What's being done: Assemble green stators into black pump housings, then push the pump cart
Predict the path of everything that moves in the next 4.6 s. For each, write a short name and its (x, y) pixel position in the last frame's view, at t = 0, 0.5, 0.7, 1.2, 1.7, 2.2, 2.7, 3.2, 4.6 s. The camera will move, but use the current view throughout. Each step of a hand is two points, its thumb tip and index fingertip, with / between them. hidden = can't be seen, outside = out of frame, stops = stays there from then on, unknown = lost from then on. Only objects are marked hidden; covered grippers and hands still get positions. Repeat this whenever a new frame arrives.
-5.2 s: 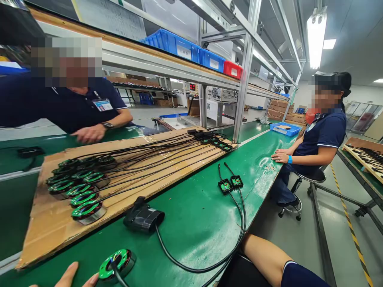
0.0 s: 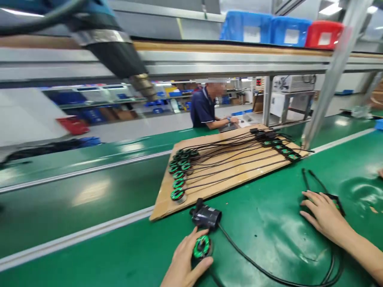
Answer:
green stator with black cable: (202, 246) (206, 244) (206, 246) (204, 251) (200, 251) (198, 252) (199, 254) (200, 254) (197, 267)
left hand: (205, 254)/(204, 234) (196, 254)/(202, 238) (208, 268)/(205, 231) (212, 264)/(206, 239) (204, 265)/(205, 235) (204, 265)/(205, 235) (202, 266)/(206, 238) (200, 271)/(205, 237) (194, 284)/(195, 254)
right hand: (299, 210)/(299, 205) (239, 277)/(236, 282) outside (249, 277)/(260, 275) (244, 253)/(258, 254) (211, 251)/(205, 240) (207, 255)/(203, 245) (205, 258)/(204, 246) (211, 270)/(205, 255)

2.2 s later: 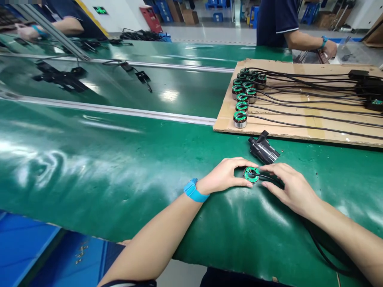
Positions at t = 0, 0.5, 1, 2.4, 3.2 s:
green stator with black cable: (251, 175) (252, 177) (253, 177) (259, 190) (258, 194)
left hand: (256, 188)/(259, 166) (256, 188)/(259, 169) (253, 190)/(257, 167) (257, 201)/(264, 181) (256, 206)/(266, 183)
right hand: (265, 182)/(260, 171) (260, 183)/(257, 173) (258, 184)/(255, 173) (265, 197)/(268, 185) (264, 200)/(267, 189)

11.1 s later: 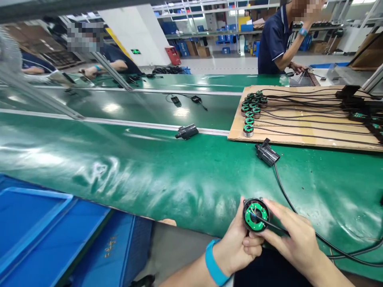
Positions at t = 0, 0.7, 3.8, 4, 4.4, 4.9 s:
green stator with black cable: (256, 216) (250, 204) (223, 223) (206, 208) (252, 183) (266, 170)
black pump housing: (256, 215) (245, 207) (193, 229) (208, 202) (253, 181) (269, 165)
left hand: (245, 201)/(255, 222) (250, 222)/(237, 193) (229, 231)/(209, 211) (219, 209)/(199, 193) (238, 184)/(256, 175) (250, 163)/(272, 153)

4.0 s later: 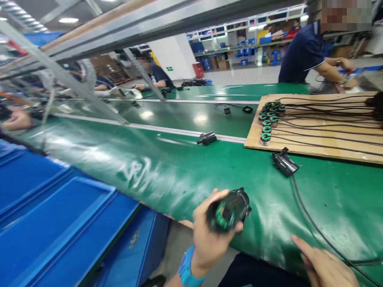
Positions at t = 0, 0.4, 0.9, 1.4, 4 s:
green stator with black cable: (224, 216) (269, 194) (283, 181) (365, 211) hidden
black pump housing with cable: (285, 163) (285, 163) (285, 163) (372, 194) outside
black pump housing: (229, 211) (269, 192) (285, 176) outside outside
green stator with black cable: (266, 138) (266, 138) (266, 138) (266, 138) (256, 175)
green stator with black cable: (267, 130) (267, 130) (267, 130) (267, 130) (264, 176)
left hand: (236, 218)/(219, 200) (254, 194)/(273, 186) (266, 172)/(290, 164) (335, 192)/(377, 190) (262, 180)/(262, 170)
right hand: (306, 259)/(291, 236) (325, 274)/(332, 247) outside/(351, 277) outside (346, 262)/(337, 252)

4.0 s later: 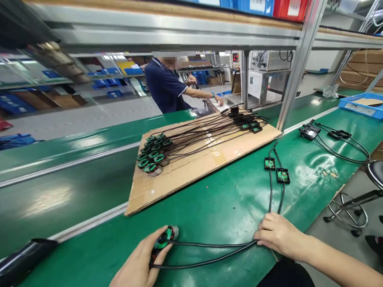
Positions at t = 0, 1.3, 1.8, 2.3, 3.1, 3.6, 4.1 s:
black pump housing: (25, 260) (25, 260) (25, 260) outside outside outside outside
green stator with black cable: (160, 242) (185, 225) (186, 228) (187, 238) stops
green stator with black cable: (170, 234) (199, 211) (199, 214) (211, 219) (209, 219) (209, 221) hidden
left hand: (167, 243)/(167, 228) (195, 227)/(192, 204) (200, 228)/(201, 209) (87, 234)/(52, 224) outside outside outside/(196, 279)
right hand: (258, 245)/(254, 241) (315, 203)/(323, 203) (284, 195)/(282, 185) (238, 229)/(230, 215) (211, 227)/(208, 209) (210, 230)/(209, 212) unknown

